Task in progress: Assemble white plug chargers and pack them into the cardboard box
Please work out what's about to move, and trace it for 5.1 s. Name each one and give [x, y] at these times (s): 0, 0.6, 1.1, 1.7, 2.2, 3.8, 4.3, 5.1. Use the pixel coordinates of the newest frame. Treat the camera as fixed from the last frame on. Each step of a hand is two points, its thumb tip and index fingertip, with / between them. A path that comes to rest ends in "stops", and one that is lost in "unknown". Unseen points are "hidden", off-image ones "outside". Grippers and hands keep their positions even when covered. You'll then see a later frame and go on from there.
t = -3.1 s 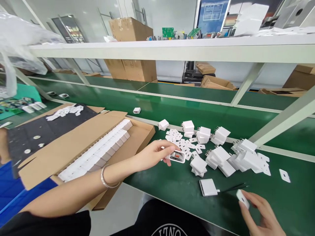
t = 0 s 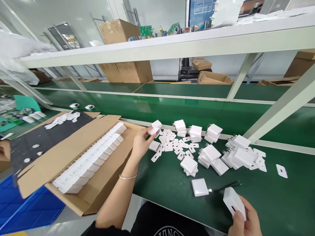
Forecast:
white plug charger: [234, 203] [193, 200] [175, 196] [172, 193] [170, 190] [120, 127] hidden hidden
white plug charger: [153, 130] [152, 142] stops
white plug charger: [90, 107] [90, 107] [90, 107] [90, 107] [90, 107] [90, 107] [90, 107] [153, 109]
white slotted charger cover: [233, 209] [191, 208] [175, 200] [172, 198] [169, 194] hidden hidden hidden
left hand: [155, 132]/[153, 128] [175, 197]/[187, 182] [171, 191]/[181, 191] [169, 189]/[179, 187] [163, 186]/[176, 185] [124, 134]/[122, 131] unknown
right hand: [237, 205]/[236, 198] [195, 204]/[196, 193] [180, 192]/[177, 188] [171, 193]/[173, 186] [171, 187]/[171, 183] [260, 192]/[264, 190] [244, 177]/[252, 169] [247, 179]/[251, 177]

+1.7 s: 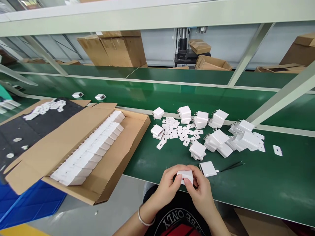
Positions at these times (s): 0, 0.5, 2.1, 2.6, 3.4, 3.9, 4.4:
white plug charger: [185, 176] [183, 173] [120, 115] hidden hidden hidden hidden
white plug charger: [100, 97] [100, 97] [100, 97] [100, 97] [164, 92] [176, 131] [180, 152]
left hand: [183, 172]/[191, 171] [177, 170]/[188, 168] [125, 123]/[122, 120] unknown
right hand: [185, 176]/[184, 170] [183, 171]/[181, 168] [263, 170]/[265, 168] [247, 158]/[253, 151] [250, 159]/[252, 158] [253, 163]/[263, 166] [256, 170]/[258, 165]

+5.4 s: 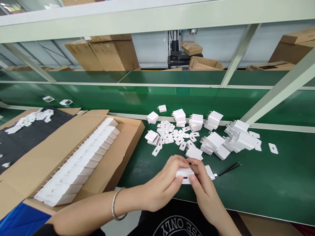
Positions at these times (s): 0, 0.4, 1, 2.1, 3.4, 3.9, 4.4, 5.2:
white slotted charger cover: [185, 178] [186, 176] [187, 178] [185, 172] [185, 179] [188, 178] [191, 177] [188, 184]
left hand: [183, 174]/[188, 169] [185, 175]/[192, 167] [186, 175]/[195, 173] [181, 162]/[191, 166] [182, 170]/[194, 173] [181, 156]/[191, 153] [188, 179]/[195, 162] [185, 180]/[197, 177]
right hand: [190, 171]/[185, 159] [191, 173]/[188, 157] [190, 171]/[185, 163] [188, 168]/[184, 163] [186, 176]/[187, 163] [186, 174]/[190, 158] [195, 171]/[187, 164] [194, 179]/[190, 166]

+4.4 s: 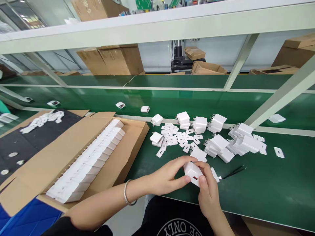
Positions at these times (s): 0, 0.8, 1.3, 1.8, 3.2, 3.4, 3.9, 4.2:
white plug charger: [193, 172] [195, 176] [191, 174] [193, 172] [120, 125] [122, 124] hidden hidden
white plug charger: [120, 105] [120, 105] [120, 105] [120, 105] [120, 105] [120, 105] [120, 105] [211, 107]
white slotted charger cover: [195, 178] [194, 184] [190, 179] [195, 176] hidden hidden hidden hidden
left hand: [193, 179]/[199, 163] [190, 180]/[201, 178] [190, 173]/[197, 176] [185, 159]/[193, 159] [125, 128]/[121, 124] [128, 123]/[122, 118] [195, 111]/[199, 103] [199, 116]/[202, 112]
right hand: [199, 172]/[192, 166] [199, 180]/[194, 167] [194, 176]/[190, 167] [195, 173]/[191, 166] unknown

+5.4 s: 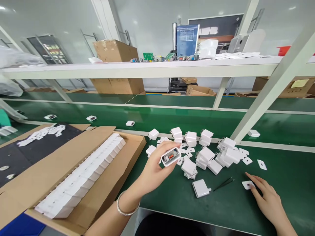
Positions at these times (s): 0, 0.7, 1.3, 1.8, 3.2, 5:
white plug charger: [170, 157] [180, 195] [180, 193] [184, 190] [167, 186] hidden
white slotted charger cover: [248, 185] [205, 198] [184, 195] [185, 197] hidden hidden
left hand: [175, 159]/[181, 147] [174, 184]/[185, 186] [184, 191]/[188, 185] [179, 193]/[190, 184] [161, 182]/[171, 173] [152, 126]/[150, 116]
right hand: [250, 182]/[245, 174] [209, 201]/[203, 190] [190, 197]/[183, 182] [190, 191]/[184, 184] [167, 195]/[169, 174] unknown

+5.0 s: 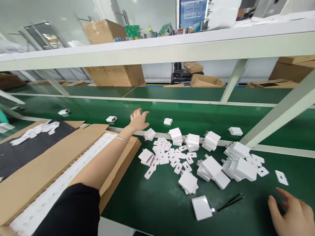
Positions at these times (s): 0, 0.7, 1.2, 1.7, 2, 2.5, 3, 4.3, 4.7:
white plug charger: [168, 121] [170, 115] [166, 159] [155, 195] [169, 220] [172, 221] [177, 229] [166, 210] [94, 220]
white slotted charger cover: [282, 178] [279, 185] [280, 194] [286, 202] [181, 230] [172, 234] outside [161, 225] hidden
left hand: [148, 125]/[147, 113] [174, 113]/[171, 113] [168, 165]/[173, 154] [153, 201]/[164, 191] outside/[185, 215] [168, 223]/[180, 214] outside/[187, 221] [151, 205]/[168, 193] [93, 227]/[104, 196]

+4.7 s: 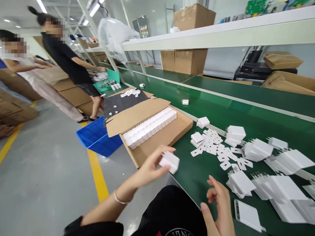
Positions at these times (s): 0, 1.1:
right hand: [205, 197]/[209, 177] outside

